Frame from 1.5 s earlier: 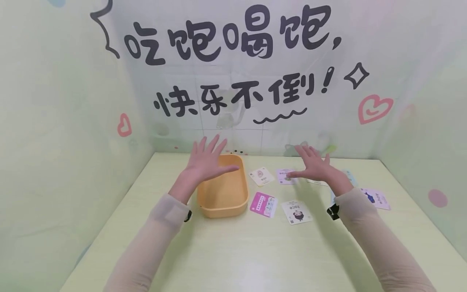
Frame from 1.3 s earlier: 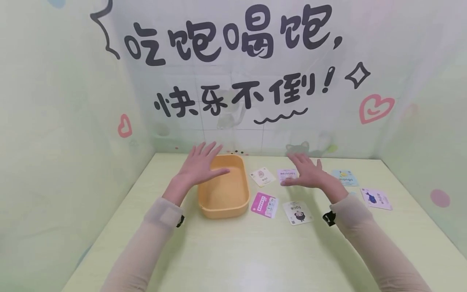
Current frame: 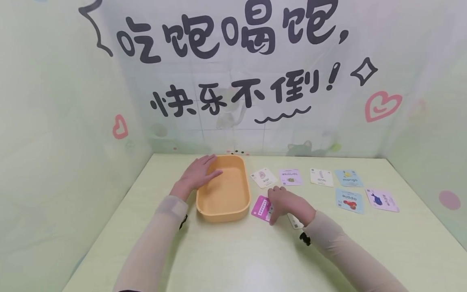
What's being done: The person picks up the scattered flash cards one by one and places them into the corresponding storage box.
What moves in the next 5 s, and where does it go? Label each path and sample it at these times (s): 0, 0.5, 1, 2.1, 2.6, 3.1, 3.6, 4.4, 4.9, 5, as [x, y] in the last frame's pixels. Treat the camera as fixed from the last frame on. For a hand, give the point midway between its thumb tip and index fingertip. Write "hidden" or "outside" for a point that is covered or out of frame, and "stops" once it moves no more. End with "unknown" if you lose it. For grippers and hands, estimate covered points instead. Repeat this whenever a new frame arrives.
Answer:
magenta flash card: [263, 208] [262, 208] [263, 185] [222, 202] stops
white face flash card: [297, 222] [297, 222] [297, 222] [297, 222] [297, 222] [300, 215] [302, 213] [285, 186] [251, 184] [247, 186]
right hand: [263, 211] [261, 206] [263, 176] [254, 189] [286, 209] [296, 217] [297, 214] [285, 184] [255, 182] [251, 182]

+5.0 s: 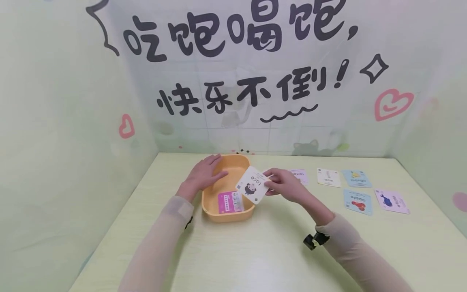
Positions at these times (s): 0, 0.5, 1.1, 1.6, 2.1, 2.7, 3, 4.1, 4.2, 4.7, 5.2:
white face flash card: [254, 185] [232, 203] [232, 203] [232, 203] [232, 203] [232, 203] [232, 203] hidden hidden hidden hidden
white ear flash card: [269, 176] [269, 176] [269, 176] [268, 177] [265, 178] [259, 161] [248, 173] [234, 203] stops
right hand: [256, 181] [251, 183] [265, 174] [267, 186] [269, 175] [266, 159] [255, 169] [258, 177] [262, 176] [283, 170] [289, 176]

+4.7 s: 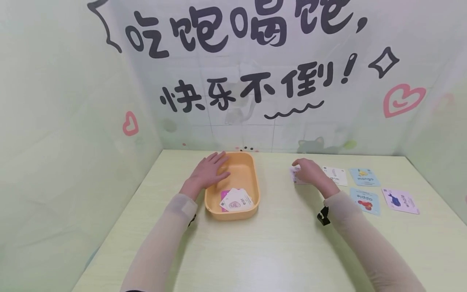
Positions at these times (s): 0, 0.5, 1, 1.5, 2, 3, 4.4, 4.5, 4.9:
purple tortoise flash card: [299, 176] [302, 177] [301, 180] [295, 175] [278, 170] [236, 199] stops
right hand: [288, 169] [294, 175] [296, 175] [292, 166] [275, 162] [238, 177] [330, 178] [338, 181] [357, 197]

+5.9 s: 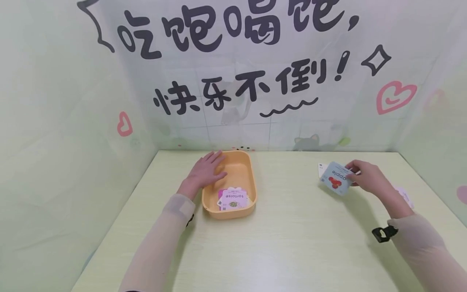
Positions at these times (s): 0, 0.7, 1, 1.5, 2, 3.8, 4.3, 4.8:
blue apple flash card: [336, 178] [278, 164] [257, 169] [242, 191] [235, 198] stops
right hand: [338, 174] [279, 159] [257, 163] [241, 176] [270, 170] unknown

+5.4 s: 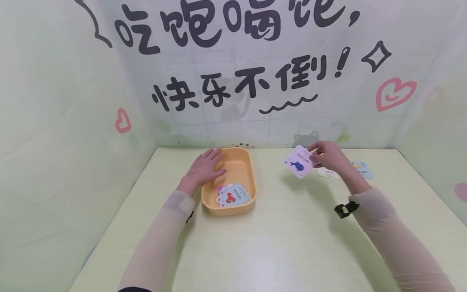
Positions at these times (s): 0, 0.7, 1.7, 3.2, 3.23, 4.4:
purple whale flash card: [301, 161] [241, 177] [237, 197] stops
blue mango flash card: [363, 170] [363, 170] [363, 170] [354, 169] [354, 168] [258, 165]
right hand: [302, 155] [243, 167] [296, 162] [360, 165] [360, 164] [259, 160]

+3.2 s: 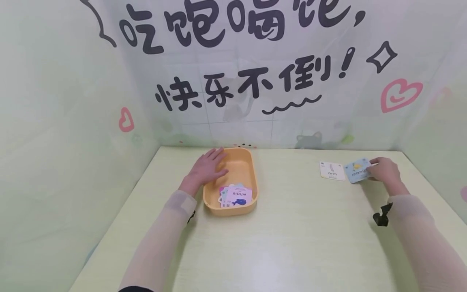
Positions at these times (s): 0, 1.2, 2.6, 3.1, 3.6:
blue mango flash card: [358, 170] [261, 166] [234, 196] stops
right hand: [364, 166] [262, 161] [318, 165] [331, 169] [329, 172]

